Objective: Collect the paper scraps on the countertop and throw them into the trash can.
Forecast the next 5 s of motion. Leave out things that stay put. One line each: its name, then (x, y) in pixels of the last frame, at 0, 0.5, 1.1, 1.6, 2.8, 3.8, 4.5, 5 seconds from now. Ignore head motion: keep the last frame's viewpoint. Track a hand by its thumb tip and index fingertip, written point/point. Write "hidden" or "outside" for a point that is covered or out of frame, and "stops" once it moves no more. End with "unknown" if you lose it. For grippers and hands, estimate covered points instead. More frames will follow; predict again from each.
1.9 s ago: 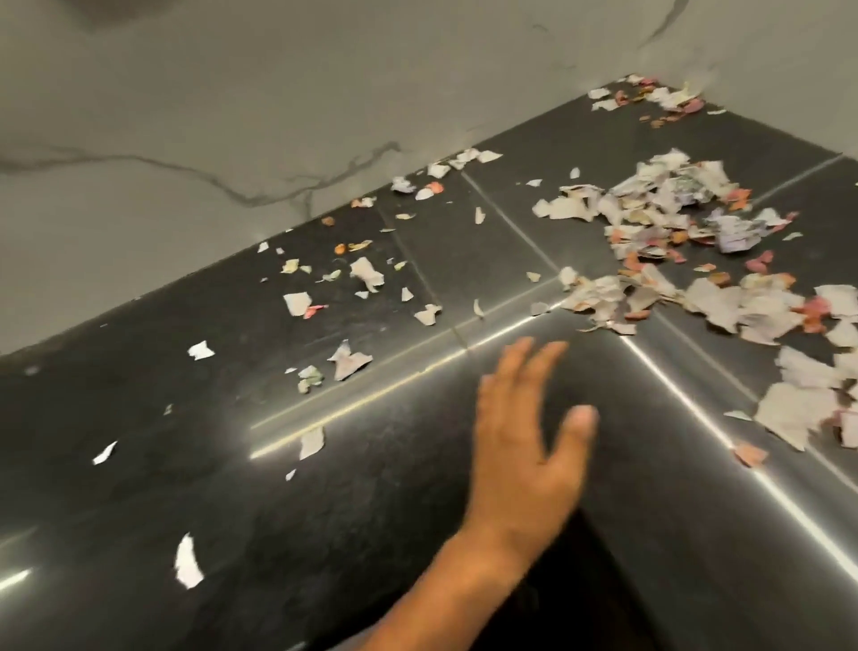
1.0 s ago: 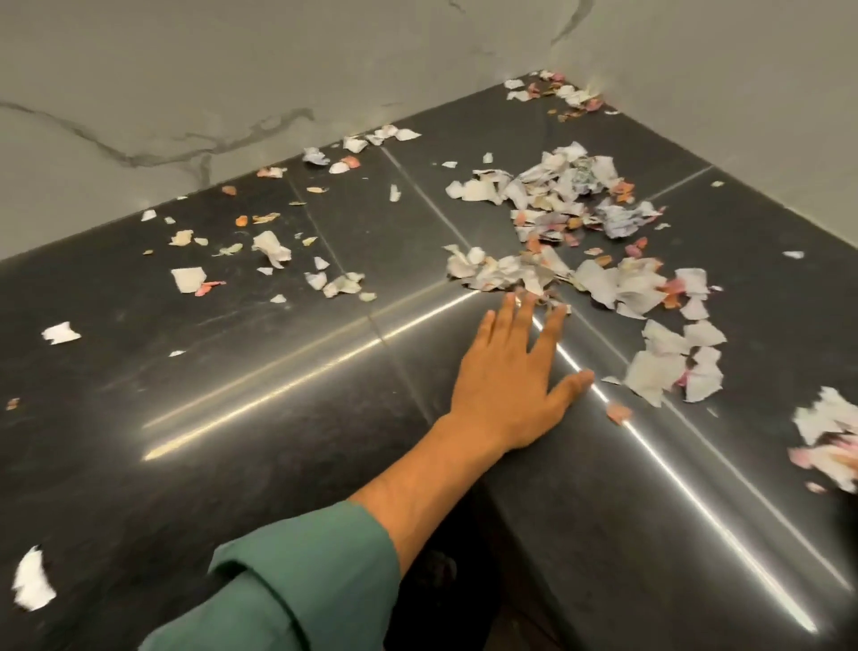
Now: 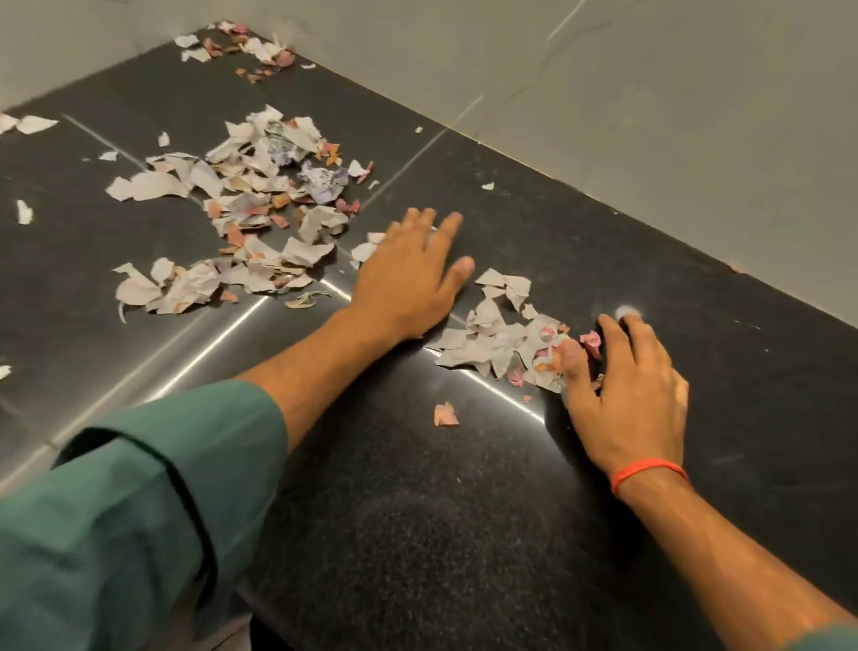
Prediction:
bunch of torn paper scraps: (507, 341) (520, 347) (581, 403) (545, 375) (577, 547) (570, 524) (645, 592) (574, 531)
left hand: (464, 258)/(450, 217) (499, 265)/(487, 230) (600, 349)/(624, 338) (553, 478)/(543, 388) (526, 555)/(503, 473) (563, 499)/(518, 428) (601, 520)/(607, 469) (524, 475)/(538, 437)
right hand: (572, 342)/(603, 318) (574, 341)/(603, 316) (603, 337)/(622, 311) (544, 382)/(536, 328) (587, 496)/(543, 447) (593, 483)/(560, 426) (663, 488)/(615, 447) (579, 492)/(546, 455)

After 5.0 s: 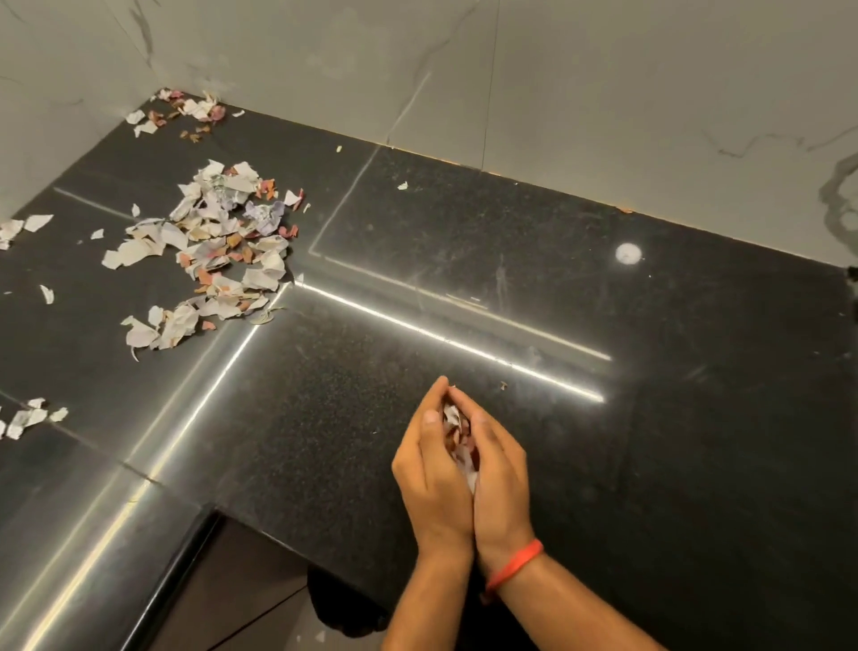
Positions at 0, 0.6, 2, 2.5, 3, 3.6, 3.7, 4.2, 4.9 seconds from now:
bunch of torn paper scraps: (460, 440) (393, 485) hidden (355, 552) (355, 552) (355, 552) (355, 552) hidden hidden
left hand: (426, 410)/(442, 382) (352, 463)/(377, 421) unknown
right hand: (472, 415)/(449, 394) (398, 447)/(383, 431) unknown

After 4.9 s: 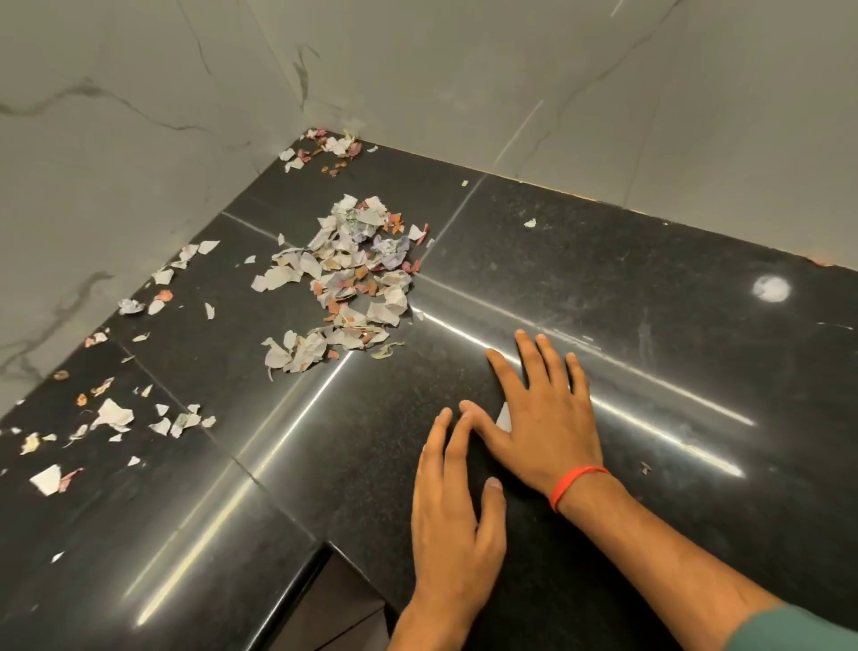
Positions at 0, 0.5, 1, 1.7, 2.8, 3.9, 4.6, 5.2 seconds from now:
bunch of white and orange paper scraps: (338, 330) (338, 330) (464, 367) (461, 361) (474, 391) (474, 419) (519, 446) (523, 461)
left hand: (496, 480)/(469, 411) (274, 339)/(252, 322) (432, 377)/(443, 334) (426, 340)/(437, 293) (495, 334)/(517, 304) (428, 395)/(432, 361) (470, 388)/(491, 364) (460, 423)/(465, 385)
right hand: (471, 399)/(496, 352) (470, 397)/(495, 358) (470, 394)/(503, 347) (467, 392)/(503, 343) (474, 382)/(526, 320) (474, 397)/(497, 353) (568, 368)/(532, 370) (560, 411)/(552, 377)

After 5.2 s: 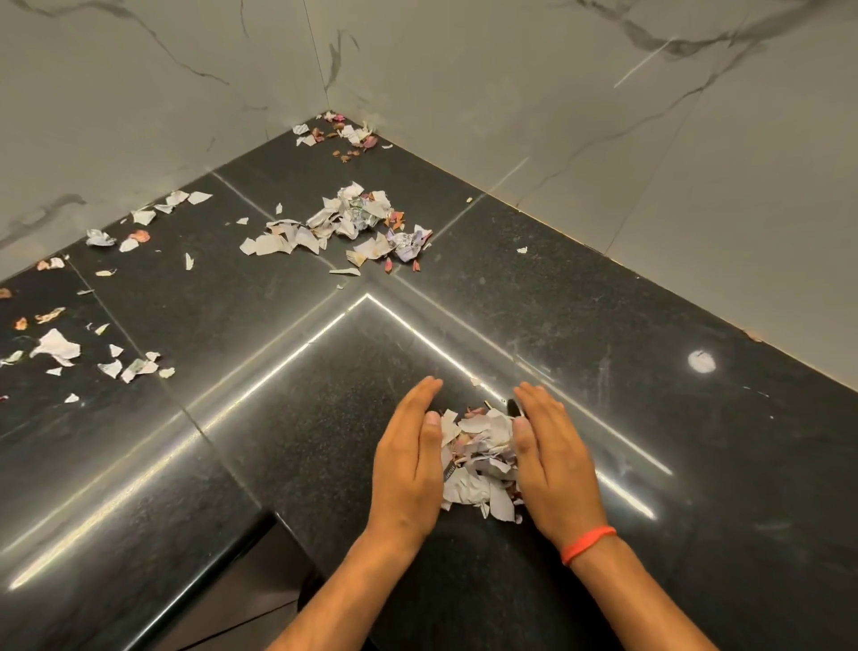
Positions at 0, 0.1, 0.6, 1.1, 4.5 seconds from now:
bunch of white and orange paper scraps: (479, 460) (483, 461) (492, 436) (486, 466) hidden
left hand: (430, 414)/(439, 380) (451, 417)/(458, 386) (465, 414)/(480, 390) (470, 432)/(483, 414) outside/(410, 596)
right hand: (522, 419)/(518, 388) (503, 426)/(493, 395) (510, 421)/(490, 403) (501, 436)/(482, 421) (467, 619)/(444, 568)

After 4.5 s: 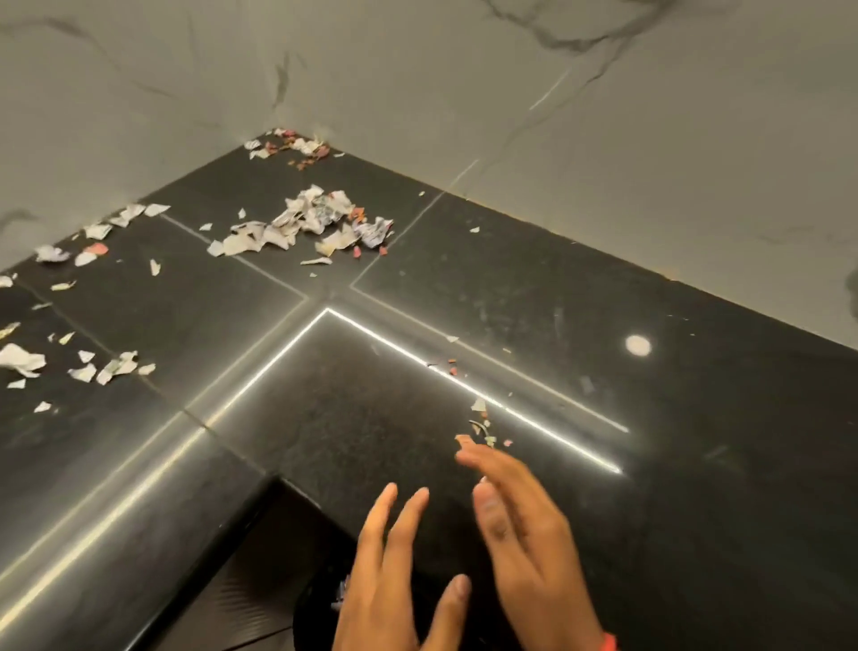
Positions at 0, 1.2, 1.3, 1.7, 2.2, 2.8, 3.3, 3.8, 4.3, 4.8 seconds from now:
bunch of crumpled and torn paper scraps: (358, 234) (358, 234) (358, 234) (358, 231) (403, 265) (413, 303) (431, 335) (438, 343) (439, 344) (433, 348)
left hand: (472, 602)/(428, 489) (447, 344)/(442, 310) (423, 324)/(413, 295) (354, 240)/(324, 214) (404, 295)/(411, 260) (420, 249)/(423, 229) (420, 251)/(419, 232) (464, 255)/(472, 245) (461, 296)/(479, 278) (375, 299)/(378, 282)
right hand: (481, 487)/(455, 457) (474, 356)/(478, 321) (471, 359)/(474, 320) (457, 369)/(470, 331) (454, 366)/(471, 326) (454, 367)/(479, 313) (453, 360)/(484, 303) stops

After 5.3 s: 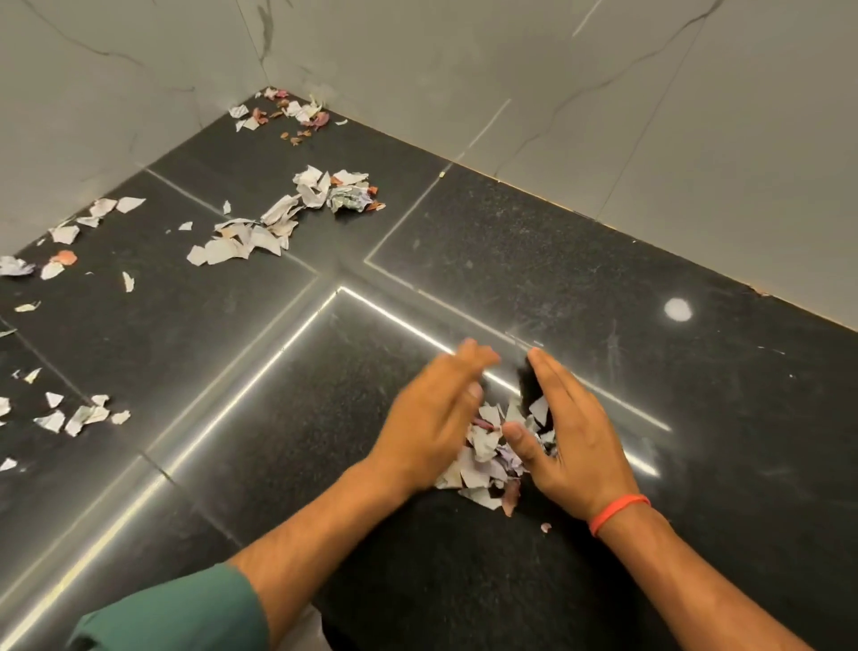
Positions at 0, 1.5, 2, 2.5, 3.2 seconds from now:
bunch of crumpled and torn paper scraps: (492, 452) (505, 504) (489, 533) (476, 566) (447, 616)
left hand: (471, 382)/(488, 349) (434, 470)/(430, 420) (369, 605)/(350, 538) (351, 636)/(308, 588) (346, 650)/(301, 601)
right hand: (503, 418)/(528, 350) (514, 435)/(498, 389) (546, 461)/(528, 411) (532, 471)/(511, 420) (470, 552)/(450, 494)

